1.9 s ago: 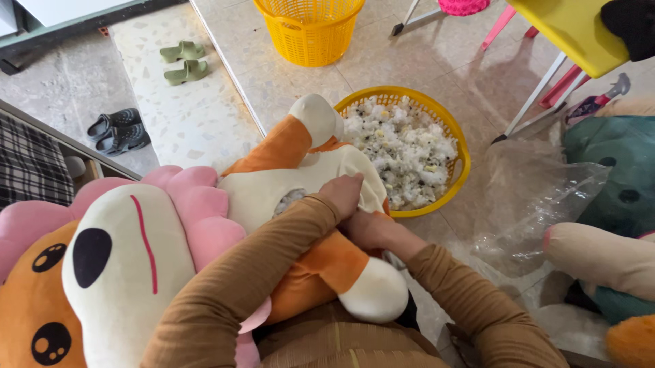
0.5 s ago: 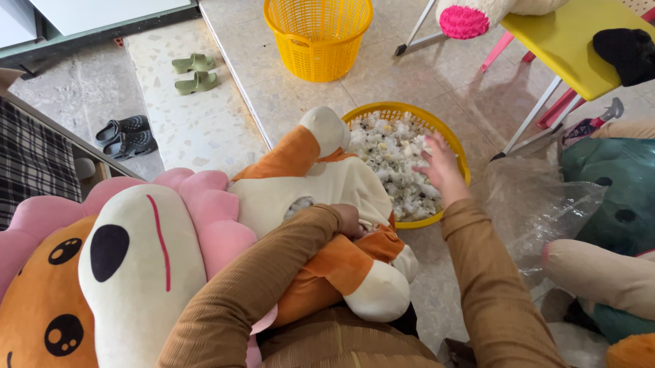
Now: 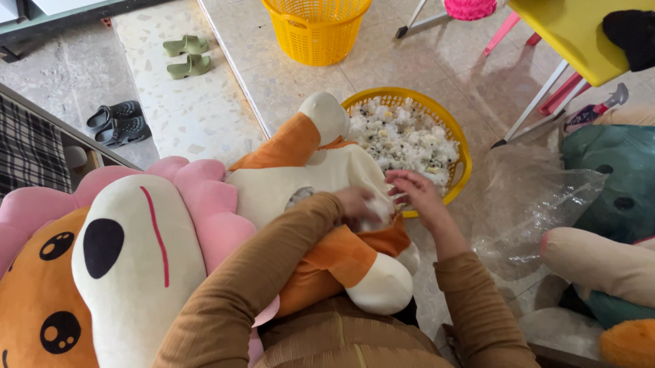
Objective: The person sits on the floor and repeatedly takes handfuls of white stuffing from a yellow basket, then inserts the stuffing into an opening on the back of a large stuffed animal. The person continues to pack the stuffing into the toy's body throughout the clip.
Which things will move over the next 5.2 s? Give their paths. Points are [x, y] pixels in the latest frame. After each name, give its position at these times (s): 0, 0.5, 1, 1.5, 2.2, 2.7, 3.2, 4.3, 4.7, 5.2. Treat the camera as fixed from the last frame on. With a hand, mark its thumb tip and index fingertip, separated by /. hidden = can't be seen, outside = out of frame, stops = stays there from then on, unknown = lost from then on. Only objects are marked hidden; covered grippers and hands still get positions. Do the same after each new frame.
clump of white stuffing: [377, 210] [368, 190] [368, 155] [374, 163] [369, 155] [373, 168] [356, 160] [346, 148] [345, 149] [361, 147]
left hand: [376, 223]/[372, 204] [364, 180]/[360, 173] [352, 158]/[354, 154] [368, 168]/[371, 160] [366, 161]/[368, 156] [373, 177]/[371, 164] [368, 166]/[368, 159] [356, 152]/[354, 144] [356, 152]/[355, 144] [367, 154]/[369, 145]
right hand: [396, 181]/[387, 173] [377, 185]/[380, 174] [431, 155]/[432, 147] [380, 185]/[383, 147] [430, 138]/[441, 124] [380, 173]/[380, 156] [429, 145]/[441, 134] [380, 175]/[375, 168] [366, 188]/[363, 172] [408, 154]/[418, 138]

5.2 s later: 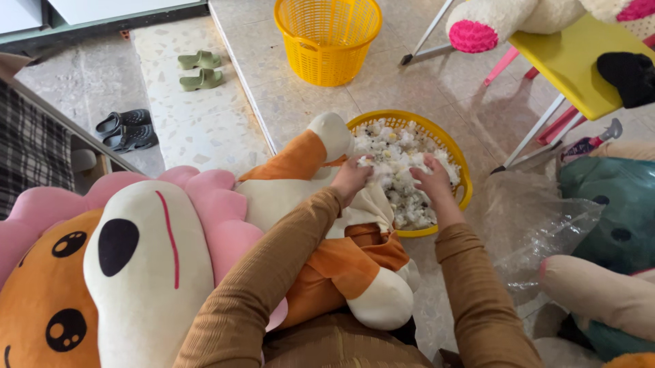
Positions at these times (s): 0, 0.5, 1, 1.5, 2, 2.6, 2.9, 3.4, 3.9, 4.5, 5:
large orange lion plush with pink mane: [231, 236] [231, 236] [231, 236] [228, 244] [223, 241] stops
shallow yellow basket of stuffing: [403, 173] [403, 173] [403, 173] [403, 173] [403, 173] [403, 173] [403, 173] [403, 173] [413, 171] [422, 181] [486, 243]
clump of white stuffing: [365, 163] [388, 157] hidden hidden hidden hidden hidden hidden hidden hidden hidden
small tuft of white stuffing: hidden hidden hidden hidden hidden [390, 213] [422, 178] [423, 164] hidden hidden hidden
left hand: [371, 169]/[373, 161] [394, 153]/[389, 165] [398, 188]/[399, 157] [339, 257]/[339, 252] [339, 258]/[337, 252] [384, 218]/[383, 206] [389, 179]/[388, 169] [409, 178]/[404, 151] [394, 174]/[391, 148] [350, 188]/[349, 160] [330, 178]/[324, 146]
right hand: [411, 171]/[421, 156] [432, 175]/[432, 174] [409, 189]/[419, 160] [342, 268]/[337, 260] [339, 265]/[331, 255] [395, 220]/[392, 212] [438, 186]/[437, 181] [432, 174]/[441, 154] [435, 205]/[455, 200] [447, 234]/[439, 228] [506, 303]/[503, 299]

